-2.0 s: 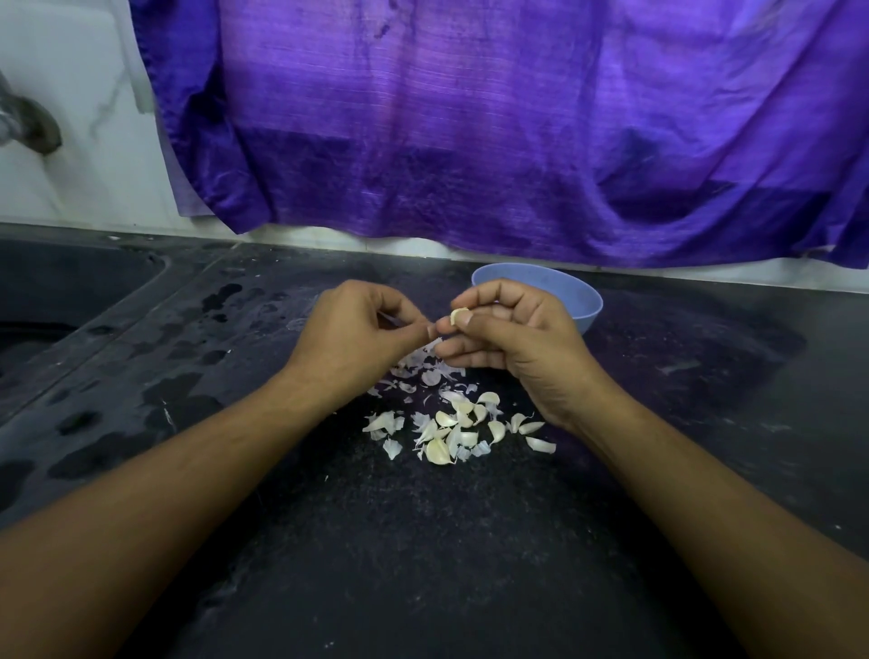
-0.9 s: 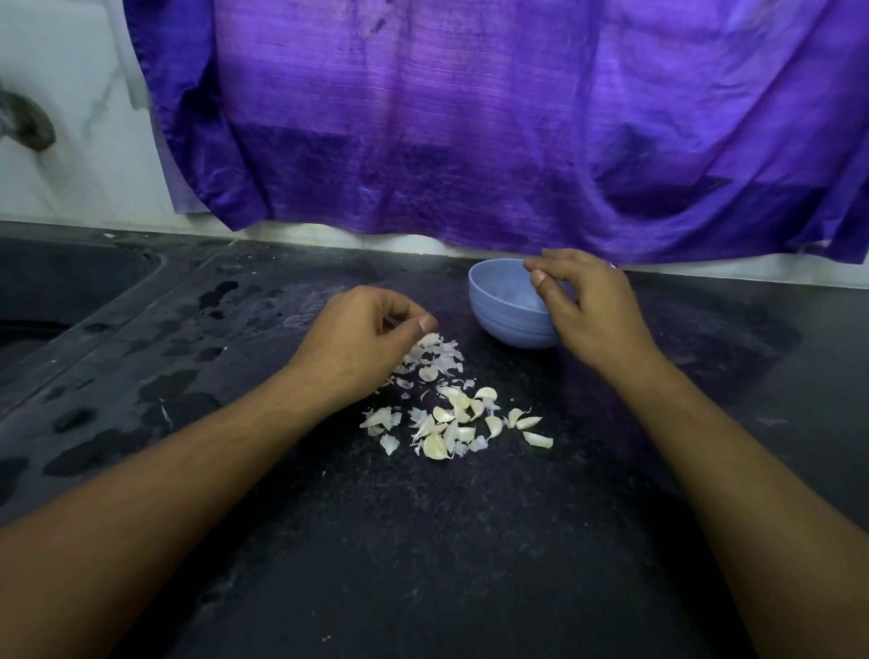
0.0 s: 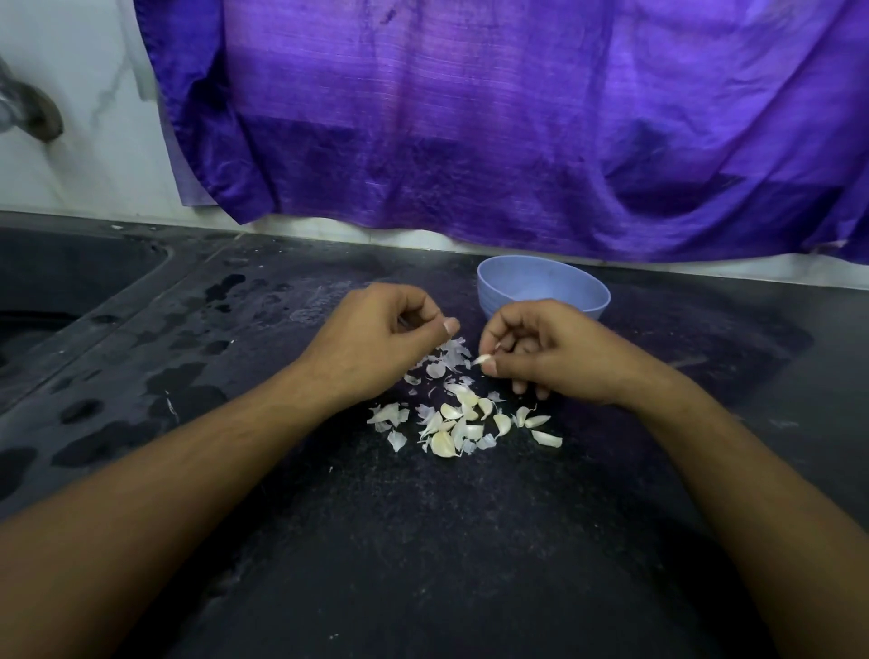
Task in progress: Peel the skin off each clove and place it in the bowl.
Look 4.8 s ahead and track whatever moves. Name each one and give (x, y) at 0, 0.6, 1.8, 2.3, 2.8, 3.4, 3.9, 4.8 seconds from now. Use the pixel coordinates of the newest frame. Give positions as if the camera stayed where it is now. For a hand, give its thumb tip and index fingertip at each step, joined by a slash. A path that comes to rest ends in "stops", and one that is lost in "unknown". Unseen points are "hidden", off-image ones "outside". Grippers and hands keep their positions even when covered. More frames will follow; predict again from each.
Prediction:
slender garlic clove: (482, 360) (458, 318) (453, 323) (449, 321) (465, 298) (448, 324) stops
left hand: (459, 322)/(440, 341) (442, 320)/(449, 335) (450, 326)/(453, 333) (440, 325)/(443, 332) (418, 308)/(424, 326) (452, 319)/(446, 328) (442, 328)/(444, 336) (437, 318)/(441, 323)
right hand: (483, 366)/(484, 357) (462, 332)/(460, 309) (460, 327)/(451, 311) (450, 329)/(446, 308) (469, 304)/(460, 286) (457, 326)/(457, 320) stops

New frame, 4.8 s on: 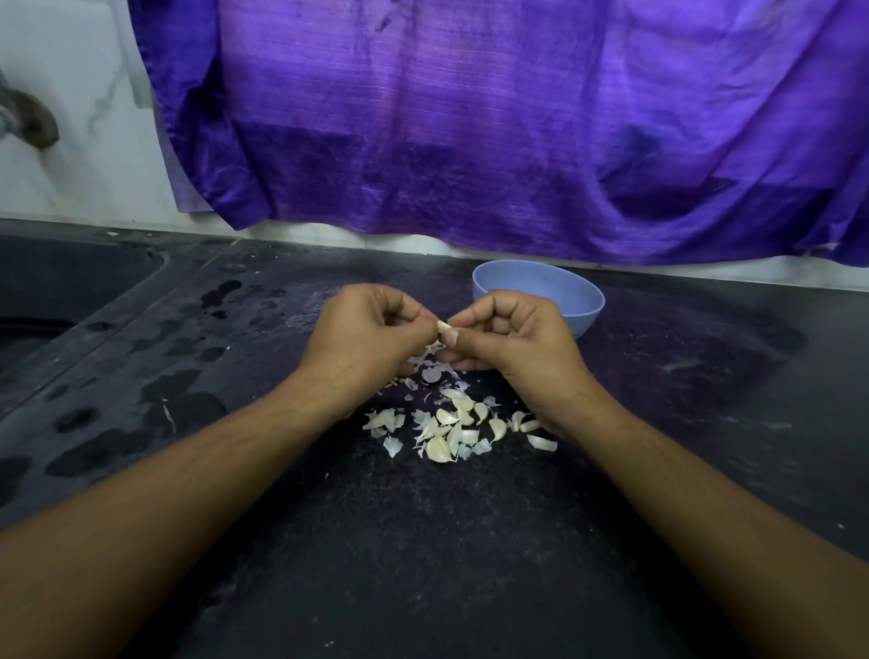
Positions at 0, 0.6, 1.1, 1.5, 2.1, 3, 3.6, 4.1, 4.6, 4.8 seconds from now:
slender garlic clove: (444, 327) (451, 323) (451, 335) (447, 335) (458, 309) (453, 325) (452, 318) (432, 305) (441, 315) (448, 319)
left hand: (432, 323)/(436, 328) (447, 322)/(441, 332) (443, 332)/(446, 344) (438, 337)/(441, 350) (427, 305)/(423, 335) (451, 325)/(451, 327) (453, 326)/(455, 320) (443, 310)/(440, 301) (450, 318)/(441, 318) (451, 322)/(435, 322)
right hand: (450, 337)/(454, 332) (451, 338)/(448, 322) (451, 347)/(447, 327) (451, 345)/(446, 331) (472, 308)/(454, 305) (456, 332)/(458, 328) (457, 323)/(459, 326) (454, 331)/(447, 334) (448, 339)/(443, 328) (454, 334)/(450, 331)

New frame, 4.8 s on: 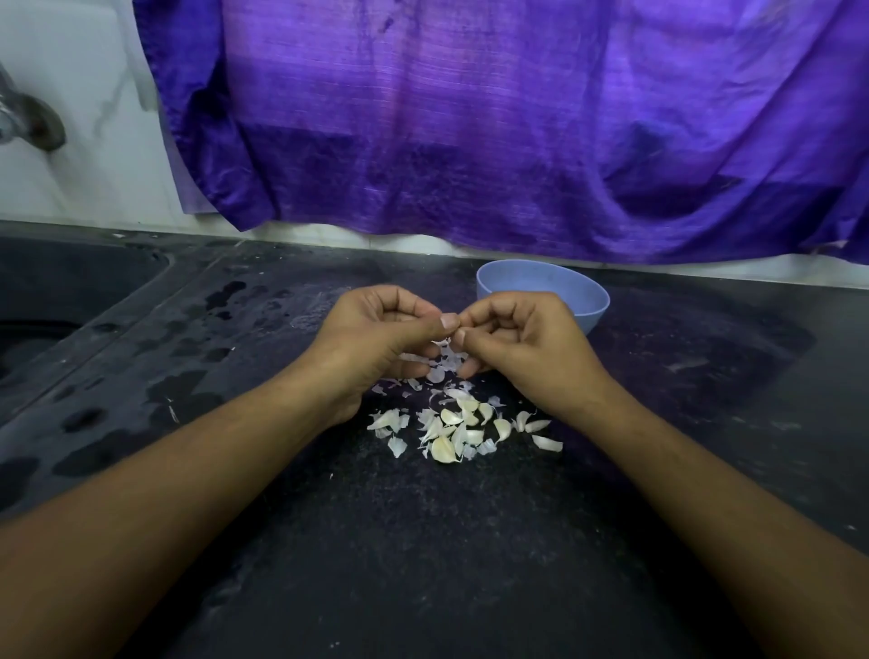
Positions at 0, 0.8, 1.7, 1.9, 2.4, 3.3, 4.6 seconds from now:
slender garlic clove: (452, 319) (456, 315) (453, 324) (460, 324) (443, 322) (453, 323) (441, 304)
left hand: (455, 322)/(439, 322) (458, 316)/(455, 315) (456, 324)/(451, 328) (458, 333)/(456, 333) (447, 327)/(450, 317) (456, 331)/(451, 317) (437, 309)/(431, 299)
right hand: (458, 334)/(454, 331) (466, 334)/(458, 336) (462, 338)/(459, 342) (471, 326)/(466, 330) (472, 334)/(465, 334) (461, 335)/(460, 322) (472, 340)/(470, 338)

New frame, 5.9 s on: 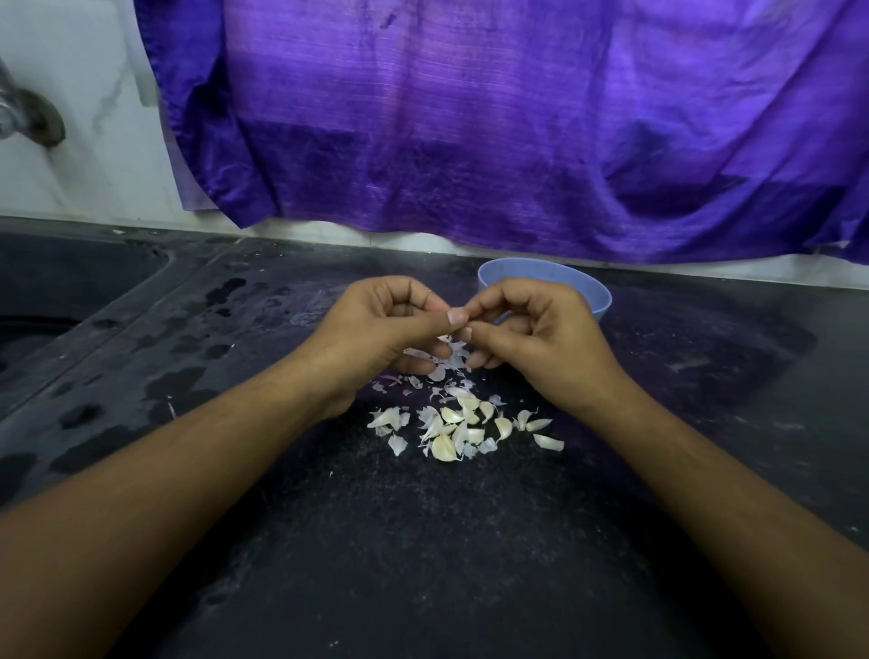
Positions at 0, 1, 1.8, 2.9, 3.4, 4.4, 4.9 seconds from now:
plump yellowish garlic clove: (444, 448) (444, 448) (438, 400) (467, 334) (478, 340) (456, 333) (450, 334)
left hand: (463, 319)/(447, 321) (437, 297)/(421, 314) (443, 286)/(445, 330) (468, 343)/(469, 340) (454, 361)/(449, 349) (450, 338)/(452, 344) (440, 334)/(444, 342)
right hand: (465, 327)/(466, 316) (474, 351)/(483, 350) (437, 407)/(447, 394) (466, 341)/(469, 335) (475, 348)/(471, 336) (461, 339)/(452, 323) (453, 337)/(446, 321)

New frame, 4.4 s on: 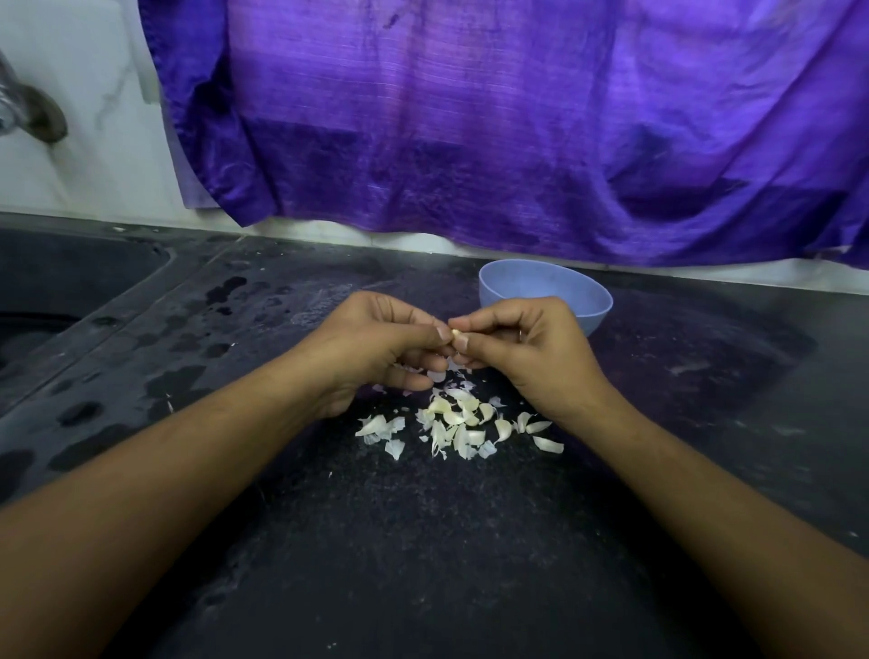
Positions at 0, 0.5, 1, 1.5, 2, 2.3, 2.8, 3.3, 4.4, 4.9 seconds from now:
plump yellowish garlic clove: (456, 334) (451, 335) (481, 300) (463, 322) (471, 306) (465, 319) (455, 336) (457, 331) (456, 321) (456, 321)
left hand: (451, 339)/(452, 345) (441, 335)/(444, 344) (421, 309)/(427, 329) (461, 327)/(448, 331) (452, 333)/(456, 336) (451, 329)/(455, 331) (449, 337)/(448, 342) (453, 334)/(448, 332) (446, 322)/(447, 329) (447, 325)/(450, 332)
right hand: (461, 341)/(453, 325) (453, 338)/(446, 322) (481, 305)/(467, 294) (461, 331)/(462, 320) (471, 315)/(473, 304) (464, 325)/(458, 317) (457, 339)/(456, 332) (465, 328)/(462, 323) (462, 327)/(450, 315) (464, 325)/(456, 316)

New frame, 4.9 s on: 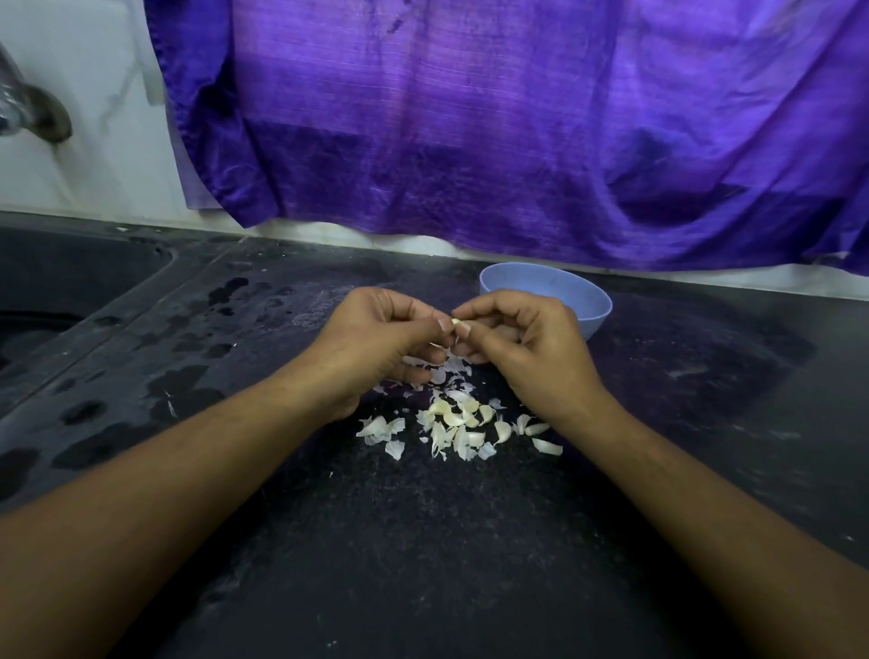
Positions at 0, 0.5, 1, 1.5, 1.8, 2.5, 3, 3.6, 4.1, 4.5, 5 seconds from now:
left hand: (448, 327)/(451, 334) (451, 329)/(452, 335) (441, 330)/(439, 340) (442, 318)/(447, 329) (452, 320)/(449, 325) (454, 323)/(452, 330) (450, 326)/(453, 333) (451, 315)/(452, 323) (448, 324)/(447, 334) (446, 321)/(447, 334) (465, 332)/(462, 330)

